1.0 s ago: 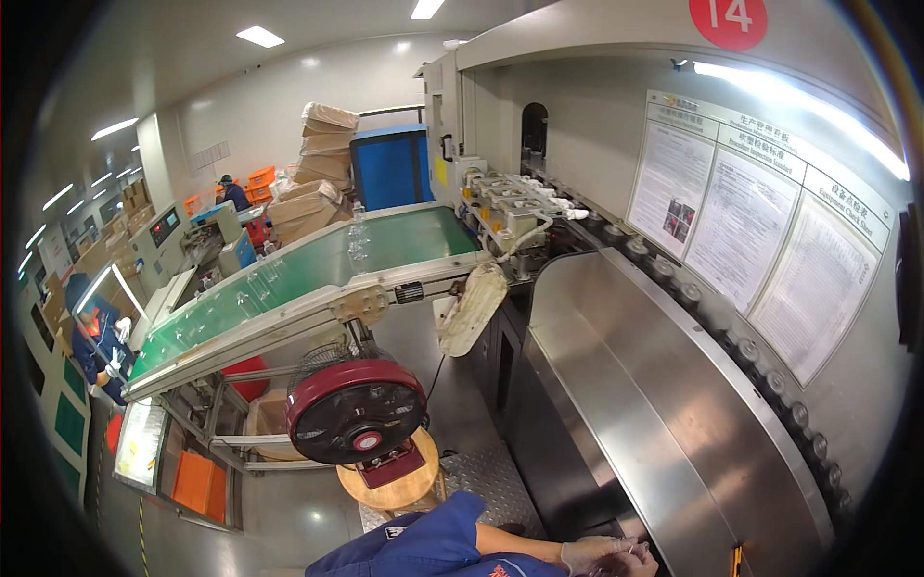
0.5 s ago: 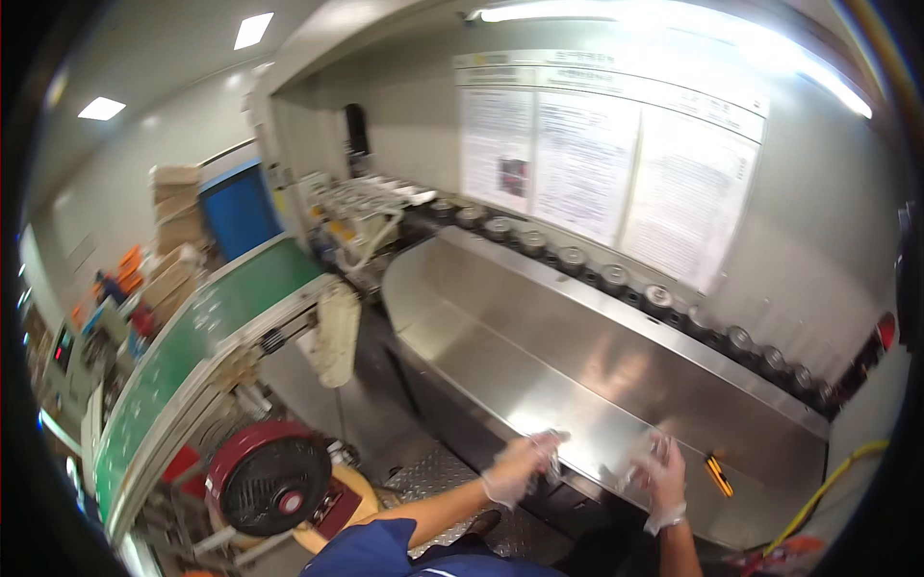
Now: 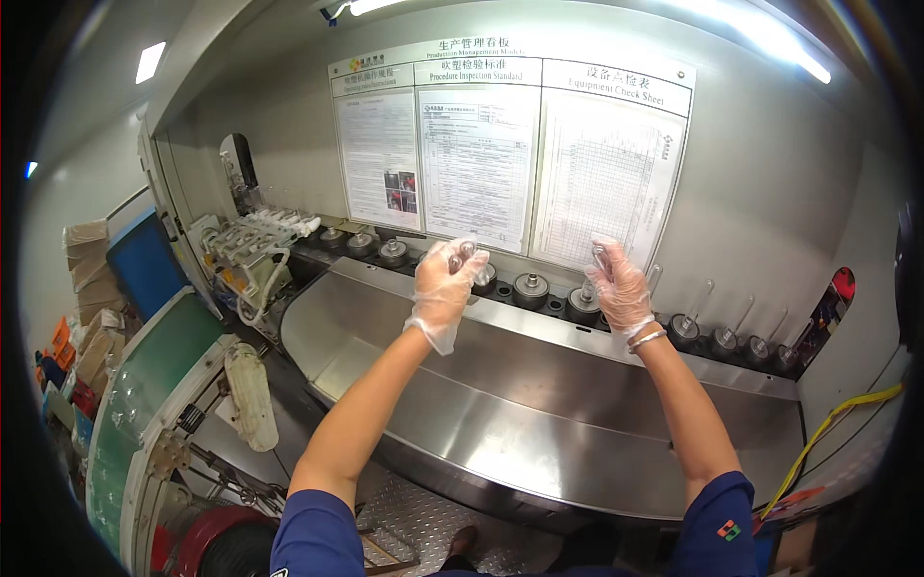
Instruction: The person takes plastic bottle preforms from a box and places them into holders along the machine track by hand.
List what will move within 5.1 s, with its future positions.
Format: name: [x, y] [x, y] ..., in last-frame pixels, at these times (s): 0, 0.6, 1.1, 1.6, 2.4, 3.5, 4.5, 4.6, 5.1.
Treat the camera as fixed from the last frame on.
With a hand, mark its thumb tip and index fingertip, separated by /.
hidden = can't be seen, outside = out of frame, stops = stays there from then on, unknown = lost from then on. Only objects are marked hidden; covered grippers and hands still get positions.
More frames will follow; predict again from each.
clear plastic preform: [462, 257] [476, 242] [451, 246] [427, 249] [432, 220] hidden hidden hidden hidden
clear plastic preform: [599, 263] [561, 249] [543, 255] [533, 258] [533, 258] hidden hidden hidden hidden
left hand: [483, 252]/[471, 243] [492, 239]/[481, 242] [477, 220]/[462, 209] [449, 216]/[432, 226] [456, 212]/[434, 224] [402, 374]/[383, 368] [446, 535]/[442, 535] [449, 537]/[446, 538] [471, 537]/[468, 536]
right hand: [590, 268]/[596, 240] [534, 257]/[551, 248] [525, 242]/[536, 245] [567, 295]/[570, 280] [494, 439]/[501, 440] [500, 431]/[507, 433] [519, 441]/[522, 445] [543, 472]/[544, 474] [696, 554]/[696, 555]

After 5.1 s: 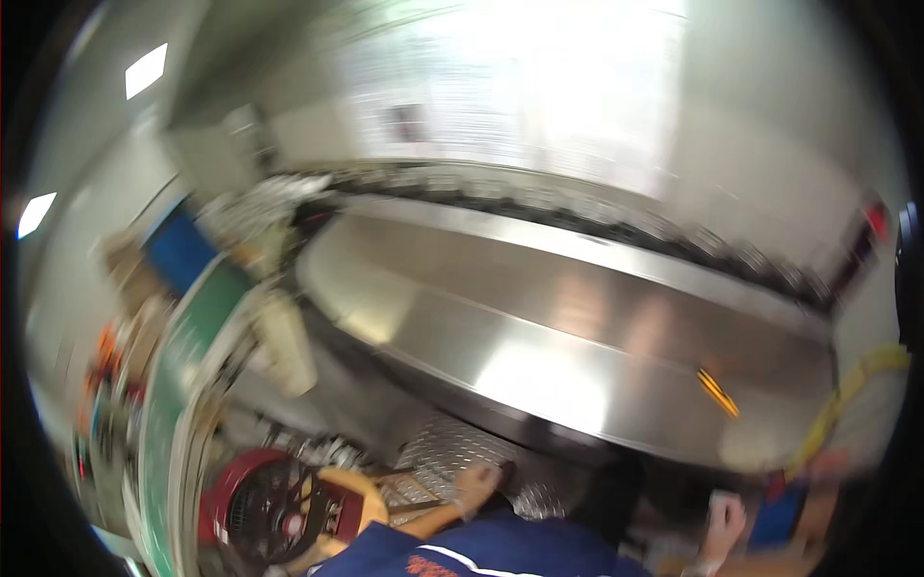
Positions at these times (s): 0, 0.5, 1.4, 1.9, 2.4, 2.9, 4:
handful of clear plastic preforms: hidden hidden outside outside outside [647, 516] [617, 194]
left hand: [493, 471]/[491, 469] [539, 427]/[531, 440] [553, 445]/[540, 454] [564, 461]/[551, 465] outside/[716, 576] [664, 528]/[690, 499] [517, 254]/[530, 263]
right hand: [716, 501]/[716, 502] outside outside outside [669, 570]/[678, 546] [661, 472]/[650, 454] [617, 174]/[622, 171]

